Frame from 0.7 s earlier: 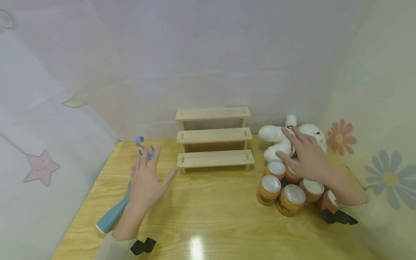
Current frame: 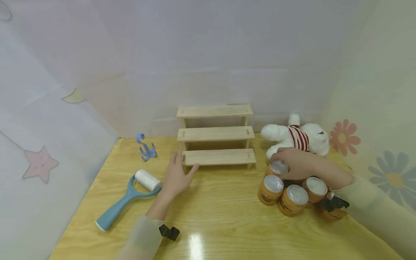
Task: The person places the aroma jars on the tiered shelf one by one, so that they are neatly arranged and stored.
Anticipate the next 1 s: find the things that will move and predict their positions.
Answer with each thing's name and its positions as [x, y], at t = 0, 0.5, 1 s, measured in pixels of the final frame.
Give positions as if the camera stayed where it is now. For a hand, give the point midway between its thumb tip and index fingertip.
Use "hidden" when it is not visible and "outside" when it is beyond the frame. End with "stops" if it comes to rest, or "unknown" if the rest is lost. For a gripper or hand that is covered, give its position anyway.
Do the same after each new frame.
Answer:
orange aroma jar: [277, 170] [276, 167] [270, 133]
right hand: [267, 171] [269, 169] [263, 129]

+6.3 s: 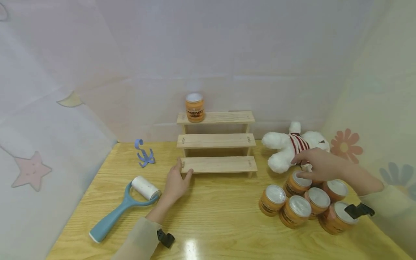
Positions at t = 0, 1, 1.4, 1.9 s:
orange aroma jar: [298, 183] [297, 181] [297, 164] [281, 134]
right hand: [288, 171] [289, 179] [290, 160] [275, 129]

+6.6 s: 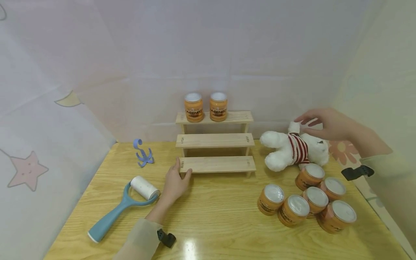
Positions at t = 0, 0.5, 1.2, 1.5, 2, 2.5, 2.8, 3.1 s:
orange aroma jar: [311, 177] [311, 177] [311, 177] [310, 176] [309, 176] [312, 156] [305, 143] [294, 132]
right hand: [294, 127] [304, 141] [305, 164] [302, 170] [303, 171] [305, 150] [299, 137] [287, 125]

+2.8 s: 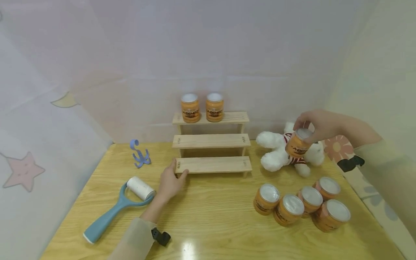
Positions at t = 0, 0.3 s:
orange aroma jar: [300, 143] [288, 132]
right hand: [293, 138] [281, 125]

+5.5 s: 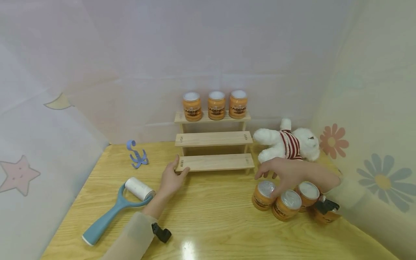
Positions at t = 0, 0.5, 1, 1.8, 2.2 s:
orange aroma jar: [264, 196] [263, 194] [257, 184] [230, 156] [221, 146]
right hand: [257, 189] [256, 193] [250, 179] [224, 151] [214, 139]

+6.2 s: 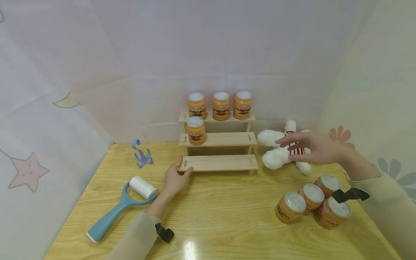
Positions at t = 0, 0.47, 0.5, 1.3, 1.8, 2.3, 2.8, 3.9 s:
orange aroma jar: [291, 207] [291, 207] [291, 207] [290, 207] [290, 204] [285, 181] [263, 165] [228, 139]
right hand: [278, 152] [284, 175] [284, 177] [284, 203] [282, 200] [278, 177] [257, 160] [221, 133]

